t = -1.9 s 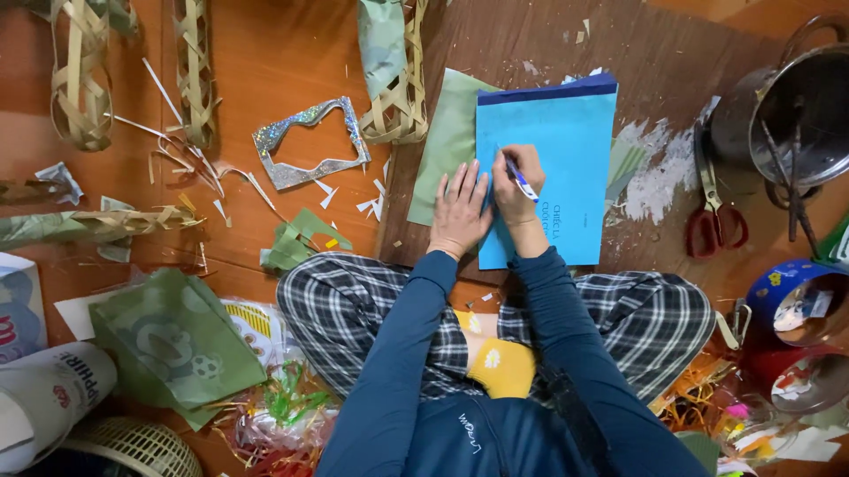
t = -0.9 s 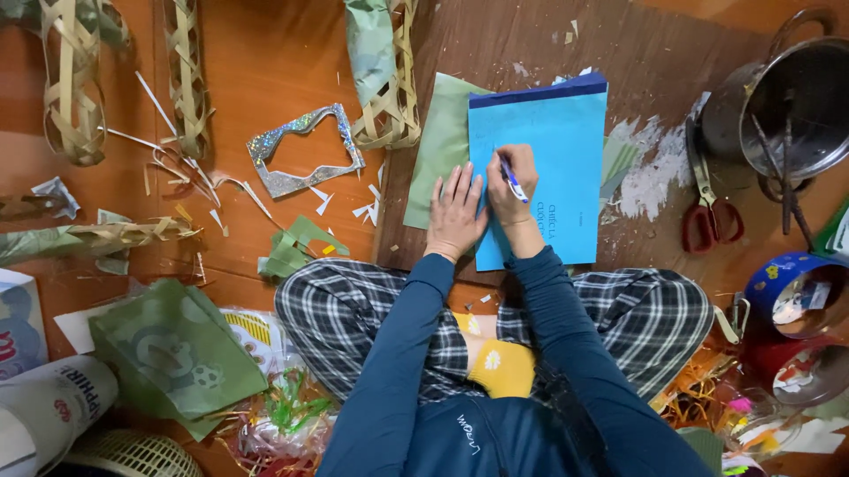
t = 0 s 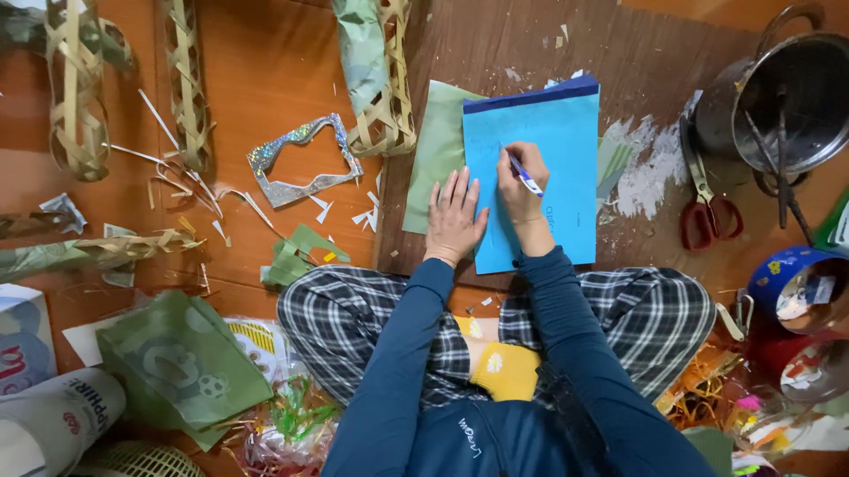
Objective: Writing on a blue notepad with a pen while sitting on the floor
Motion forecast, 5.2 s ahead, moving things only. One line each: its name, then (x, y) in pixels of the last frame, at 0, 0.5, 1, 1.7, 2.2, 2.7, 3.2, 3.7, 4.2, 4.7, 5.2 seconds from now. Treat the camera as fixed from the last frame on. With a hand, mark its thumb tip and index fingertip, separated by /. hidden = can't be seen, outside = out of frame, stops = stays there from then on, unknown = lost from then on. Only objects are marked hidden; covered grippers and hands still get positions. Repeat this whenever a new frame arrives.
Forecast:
blue and white pen: (523, 174) (525, 174) (532, 169) (552, 166) (549, 165) (556, 160) (500, 188) (509, 186) (538, 177) (552, 174) (559, 174)
right hand: (504, 151)/(505, 151) (509, 149)/(508, 150) (510, 148)/(511, 149) (529, 145)/(531, 146) (529, 144)/(530, 144) (536, 139)/(537, 139) (478, 170)/(478, 169) (484, 166)/(485, 168) (514, 158)/(515, 157) (525, 153)/(526, 152) (535, 150)/(538, 152)

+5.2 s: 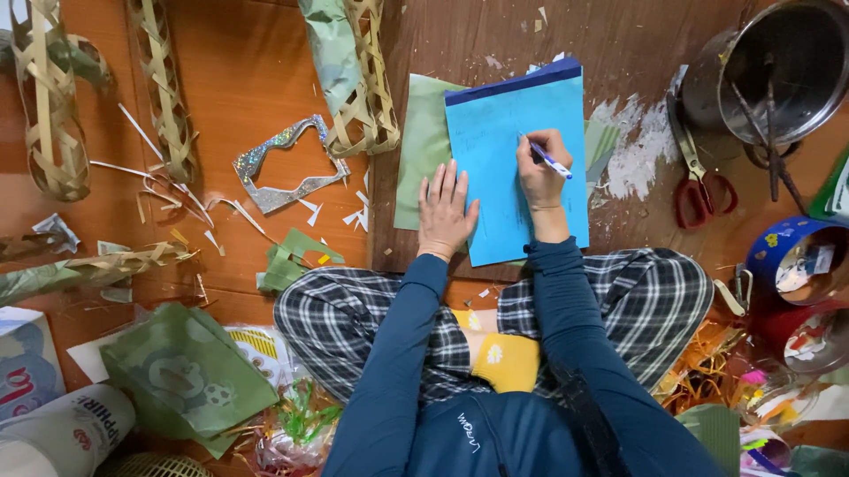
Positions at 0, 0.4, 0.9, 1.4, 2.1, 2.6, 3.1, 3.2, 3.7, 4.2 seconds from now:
blue and white pen: (548, 159) (547, 157) (545, 153) (510, 178) (506, 182) (505, 186) (508, 185) (510, 186) (514, 185) (495, 190)
right hand: (522, 137)/(526, 138) (523, 136)/(524, 136) (524, 131)/(524, 134) (483, 162)/(486, 162) (477, 166)/(480, 167) (478, 169)/(480, 170) (480, 167)/(482, 167) (480, 167)/(482, 167) (485, 167)/(487, 166) (468, 170)/(470, 169)

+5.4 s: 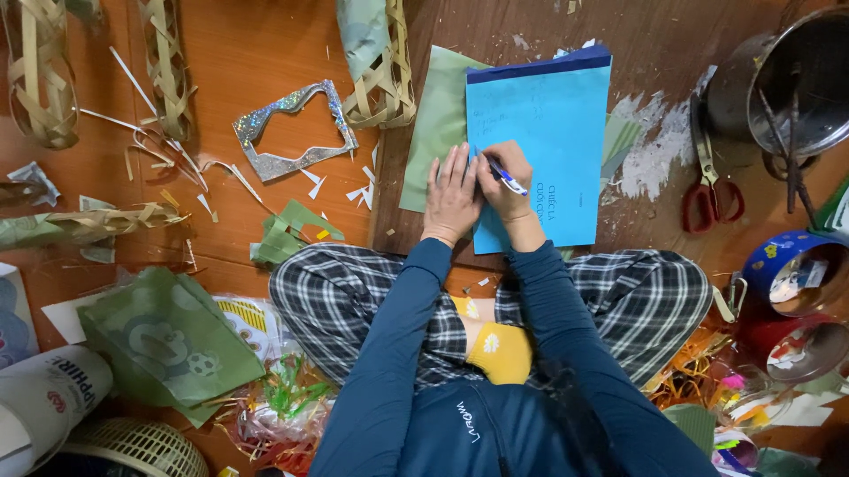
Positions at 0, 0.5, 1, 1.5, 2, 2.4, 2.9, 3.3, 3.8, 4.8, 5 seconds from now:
blue and white pen: (505, 176) (510, 176) (507, 174) (520, 173) (521, 173) (521, 172) (522, 170) (547, 166) (544, 164) (557, 161) (553, 159)
right hand: (479, 152)/(481, 153) (489, 149)/(489, 151) (491, 148)/(491, 149) (502, 148)/(502, 148) (504, 148)/(504, 148) (504, 146)/(504, 146) (508, 144)/(508, 146) (527, 140)/(528, 140) (521, 140)/(523, 141) (536, 136)/(537, 137) (534, 133)/(535, 135)

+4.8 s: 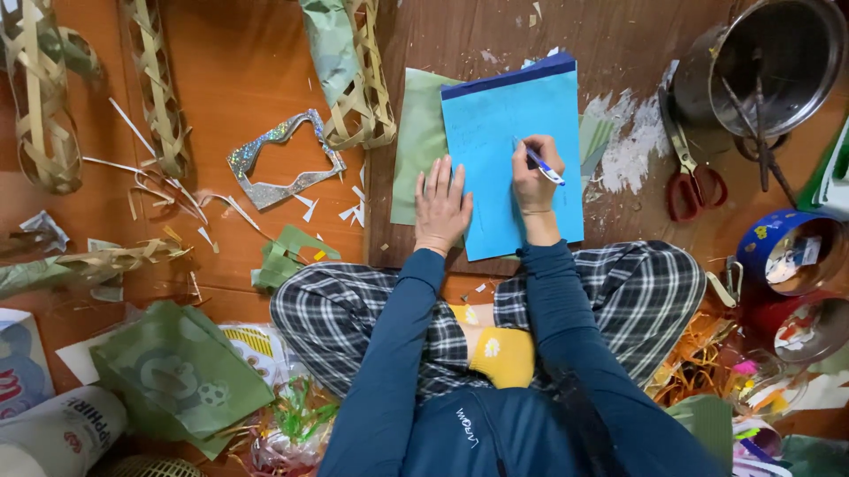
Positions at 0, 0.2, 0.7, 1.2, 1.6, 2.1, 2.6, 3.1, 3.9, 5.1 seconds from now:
blue and white pen: (543, 166) (539, 164) (538, 167) (485, 195) (485, 196) (488, 194) (489, 192) (502, 187) (531, 175) (485, 199)
right hand: (520, 143)/(521, 143) (518, 140)/(519, 142) (521, 142)/(521, 145) (465, 171)/(465, 172) (466, 172)/(464, 171) (469, 169)/(469, 169) (473, 168)/(472, 167) (483, 161)/(482, 160) (512, 150)/(512, 151) (464, 175)/(465, 174)

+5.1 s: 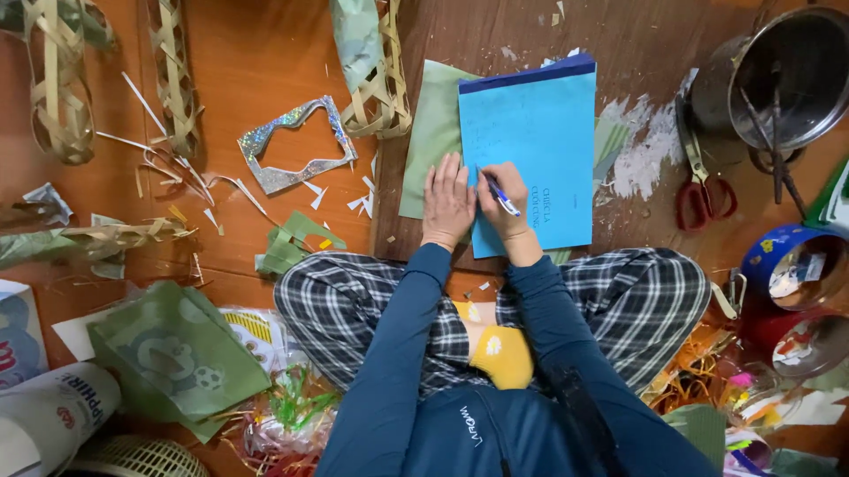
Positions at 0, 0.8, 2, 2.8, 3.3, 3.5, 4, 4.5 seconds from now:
blue and white pen: (500, 196) (504, 192) (552, 181) (575, 180) (617, 127) (619, 126) (501, 198) (569, 194)
blue notepad: (529, 156) (529, 156) (529, 156) (529, 156) (529, 179) (528, 181) (522, 158) (522, 158)
left hand: (474, 185)/(466, 165) (471, 185)/(465, 164) (475, 182)/(470, 161) (469, 176)/(469, 157) (473, 188)/(468, 164) (476, 189)/(468, 166) (482, 203)/(476, 177) (476, 197)/(472, 186)
right hand: (480, 171)/(481, 171) (490, 167)/(489, 167) (535, 153)/(535, 153) (558, 151)/(563, 140) (596, 100)/(618, 95) (597, 99)/(620, 94) (511, 168)/(512, 155) (565, 169)/(570, 155)

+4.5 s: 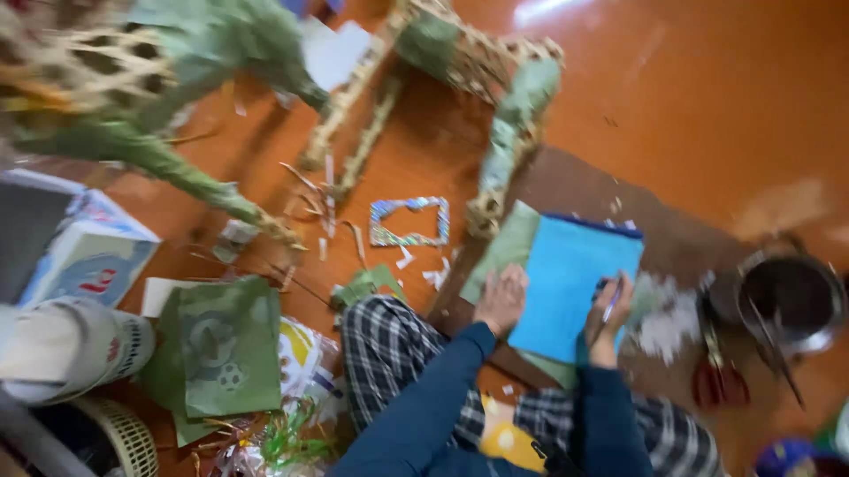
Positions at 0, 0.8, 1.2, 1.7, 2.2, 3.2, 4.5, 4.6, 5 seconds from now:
blue and white pen: (612, 302) (585, 277) (617, 273) (629, 222) (624, 229) (599, 274) (608, 225) (607, 225) (618, 233)
left hand: (525, 288)/(523, 278) (518, 275)/(522, 254) (519, 271)/(522, 251) (515, 271)/(518, 248) (514, 273)/(517, 250) (517, 269)/(519, 249) stops
right hand: (612, 280)/(616, 270) (573, 256)/(574, 259) (604, 251)/(605, 252) (609, 206)/(612, 208) (603, 216)/(605, 217) (588, 254)/(589, 255) (591, 209)/(597, 206) (591, 210)/(597, 206) (602, 215)/(605, 212)

